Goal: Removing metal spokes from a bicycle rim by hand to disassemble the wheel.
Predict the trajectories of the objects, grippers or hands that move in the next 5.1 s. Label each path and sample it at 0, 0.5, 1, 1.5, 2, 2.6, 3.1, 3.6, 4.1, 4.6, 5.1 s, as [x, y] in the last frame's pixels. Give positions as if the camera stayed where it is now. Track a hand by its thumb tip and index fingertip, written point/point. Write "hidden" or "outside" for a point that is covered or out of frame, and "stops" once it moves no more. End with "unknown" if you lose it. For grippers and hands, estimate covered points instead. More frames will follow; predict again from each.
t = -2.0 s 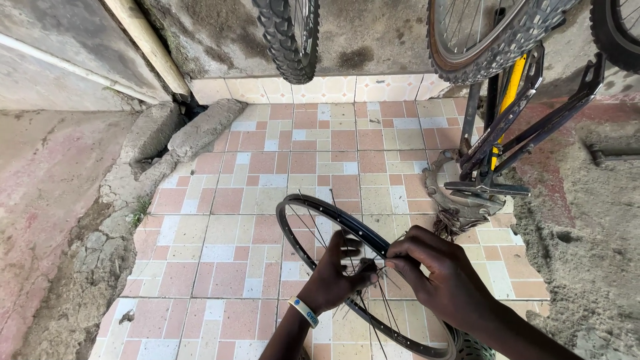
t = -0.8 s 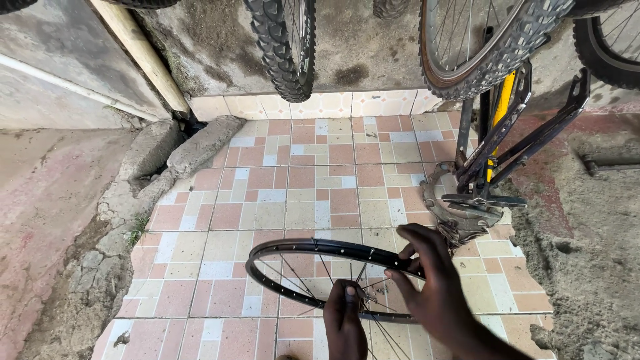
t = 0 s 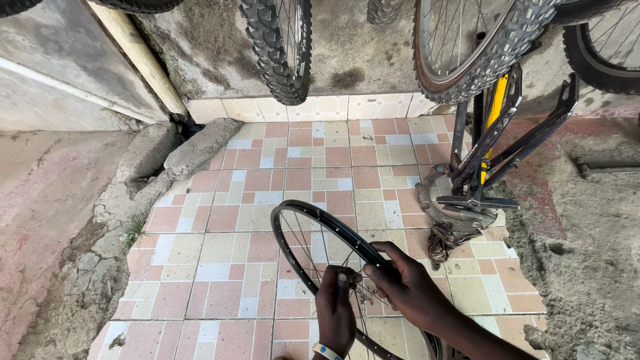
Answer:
black bicycle rim with loose spokes: [356, 286] [354, 281] [355, 280] [355, 278] [354, 285] [346, 288] [359, 285] [370, 291] [370, 293] [377, 296] [376, 291]
left hand: [340, 271]/[352, 280] [342, 264]/[348, 281] [346, 267]/[352, 283] [347, 267]/[353, 283] [332, 259]/[339, 271] [318, 251]/[325, 263] [338, 261]/[342, 275] [348, 269]/[353, 282] [350, 270]/[353, 284] [354, 268]/[354, 280] [357, 270]/[359, 280]
right hand: [367, 269]/[361, 254] [364, 255]/[360, 258] [367, 255]/[363, 265] [368, 252]/[360, 262] [371, 261]/[369, 275] [372, 281]/[369, 304] [387, 268]/[379, 286] [387, 273]/[376, 289] [389, 274]/[381, 291] [392, 270]/[388, 287] [396, 266]/[393, 285]

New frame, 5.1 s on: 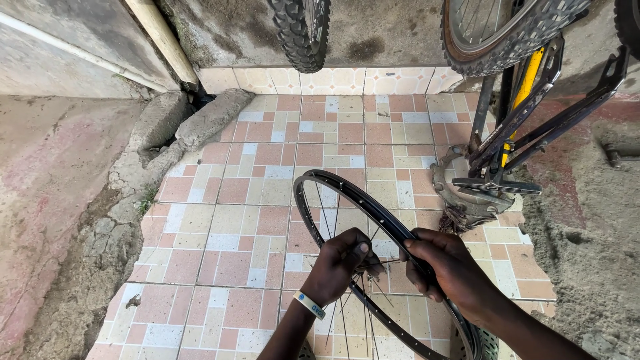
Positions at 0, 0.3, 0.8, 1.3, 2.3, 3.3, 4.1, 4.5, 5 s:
left hand: [366, 245]/[368, 256] [368, 246]/[369, 256] [382, 261]/[385, 266] [386, 264]/[393, 264] [382, 286]/[394, 281] [369, 251]/[359, 257] [366, 247]/[356, 252] [364, 245]/[352, 250] [368, 248]/[357, 253]
right hand: [408, 243]/[403, 263] [407, 244]/[411, 264] [412, 236]/[410, 253] [402, 258]/[408, 253] [405, 248]/[408, 247] [410, 246]/[395, 246] [401, 254]/[389, 262] [403, 254]/[397, 266] [399, 260]/[390, 268]

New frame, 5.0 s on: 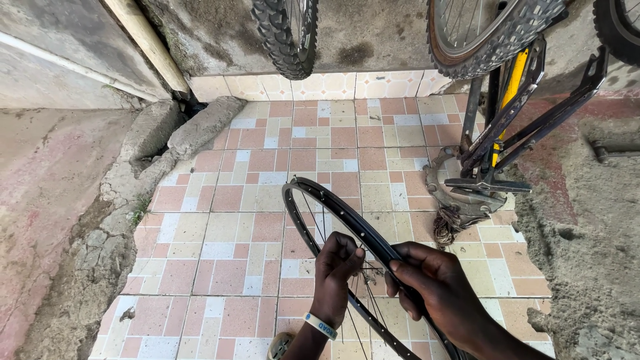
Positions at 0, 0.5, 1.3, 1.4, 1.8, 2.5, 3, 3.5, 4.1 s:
black bicycle rim with loose spokes: [370, 277] [371, 276] [374, 277] [375, 277] [372, 278] [382, 284] [383, 284] [378, 281] [378, 280]
left hand: [362, 252]/[351, 257] [362, 250]/[351, 257] [359, 253]/[348, 257] [359, 253]/[348, 258] [361, 254]/[351, 260] [374, 259]/[353, 254] [386, 263]/[371, 252] [386, 264]/[376, 255] [386, 266]/[376, 259]
right hand: [392, 263]/[384, 271] [386, 268]/[374, 272] [396, 263]/[391, 274] [397, 262]/[390, 271] [396, 265]/[389, 273] [393, 262]/[383, 258] stops

